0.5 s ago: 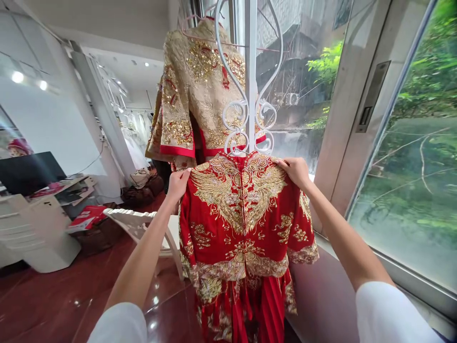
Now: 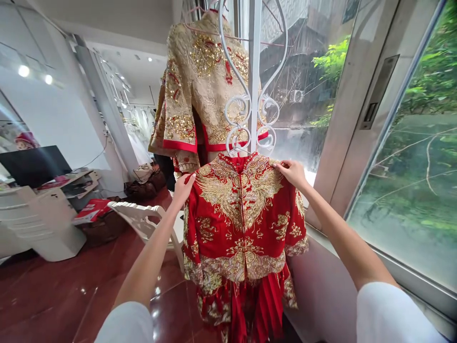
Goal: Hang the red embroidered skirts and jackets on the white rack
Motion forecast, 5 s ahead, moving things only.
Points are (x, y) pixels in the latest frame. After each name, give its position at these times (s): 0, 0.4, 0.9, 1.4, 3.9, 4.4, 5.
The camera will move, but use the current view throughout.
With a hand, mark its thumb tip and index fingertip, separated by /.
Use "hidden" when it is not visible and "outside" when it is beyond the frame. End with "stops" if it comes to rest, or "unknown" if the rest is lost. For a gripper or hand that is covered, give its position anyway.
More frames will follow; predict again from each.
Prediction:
red jacket with gold phoenix embroidery: (243, 215) (243, 216) (243, 217) (268, 209) hidden hidden hidden
red pleated skirt with gold motifs: (246, 307) (246, 307) (246, 307) (246, 307) (235, 229) (237, 238) (233, 239)
left hand: (194, 176)/(194, 178) (231, 178)/(238, 169) (239, 180)/(233, 176) (201, 199)/(203, 189) (234, 203)/(230, 200) (231, 236)/(236, 236) (234, 200)/(236, 192)
right hand: (274, 164)/(279, 171) (239, 177)/(244, 188) (241, 211)/(246, 217) (285, 276)/(288, 283) unknown

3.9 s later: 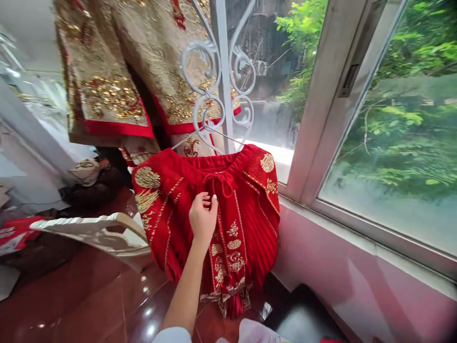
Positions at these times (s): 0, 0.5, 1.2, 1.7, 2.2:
red pleated skirt with gold motifs: (223, 229) (225, 231) (225, 243) (230, 243) hidden
left hand: (216, 197)/(211, 193) (217, 232)/(222, 229) (216, 195)/(217, 184) (209, 190)/(213, 187) unknown

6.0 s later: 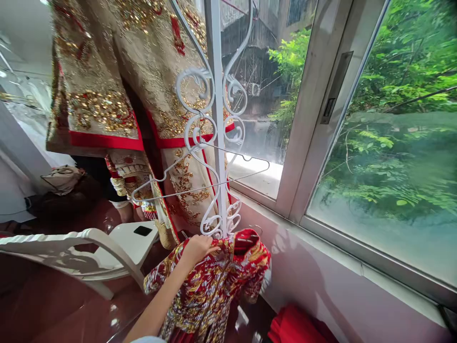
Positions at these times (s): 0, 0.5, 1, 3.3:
red jacket with silver and gold embroidery: (208, 286) (199, 318) (190, 259) (225, 220)
thin wire hanger: (200, 167) (200, 167) (323, 136) (253, 158)
dark red and black hanger: (246, 238) (229, 247) (201, 133) (198, 153)
left hand: (218, 247)/(206, 245) (166, 260)/(148, 262) (138, 141)/(102, 146) (167, 196)/(151, 185)

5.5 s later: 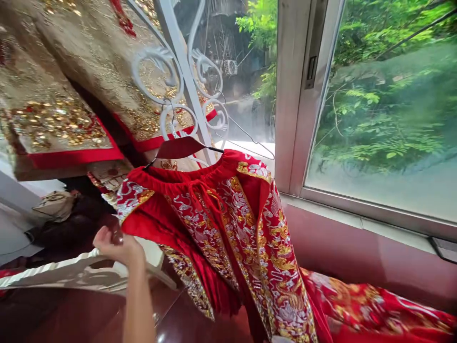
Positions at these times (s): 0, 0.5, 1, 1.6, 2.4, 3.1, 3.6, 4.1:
red skirt with silver and gold panels: (225, 233) (211, 222) (210, 232) (215, 242) (216, 232) (217, 237) (209, 235) (216, 254)

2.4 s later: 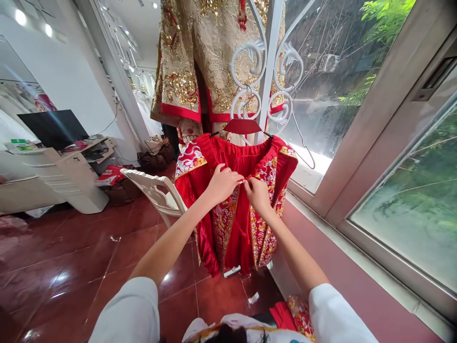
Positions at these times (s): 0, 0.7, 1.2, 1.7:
red skirt with silver and gold panels: (234, 208) (234, 211) (228, 205) (227, 223)
left hand: (239, 180)/(243, 180) (215, 162)/(203, 140) (174, 139)/(177, 132) (183, 150)/(186, 155)
right hand: (245, 180)/(248, 188) (265, 154)/(283, 140) (292, 155)/(288, 153) (283, 175)/(282, 173)

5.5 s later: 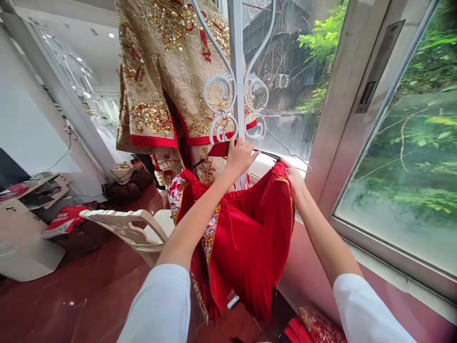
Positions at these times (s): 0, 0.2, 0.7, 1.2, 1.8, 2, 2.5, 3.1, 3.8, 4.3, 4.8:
red skirt with silver and gold panels: (239, 238) (244, 236) (243, 240) (238, 236) (233, 234) (228, 231) (224, 226) (221, 226) (224, 228) stops
left hand: (257, 151)/(254, 148) (256, 148)/(254, 152) (257, 148)/(257, 154) (256, 150)/(256, 156) (261, 155)/(257, 153) (264, 171)/(259, 152) (256, 165)/(256, 152) (256, 166)/(254, 151) (253, 157)/(257, 152) (182, 170)/(171, 168) (177, 168)/(178, 176)
right hand: (279, 159)/(279, 163) (281, 176)/(282, 174) (297, 170)/(299, 167) (306, 149)/(311, 145) (286, 173)/(289, 171) (286, 182)/(287, 180) (267, 190)/(279, 180) (280, 169)/(281, 171) (280, 178)/(289, 179) (224, 145)/(233, 152) (212, 141)/(223, 143)

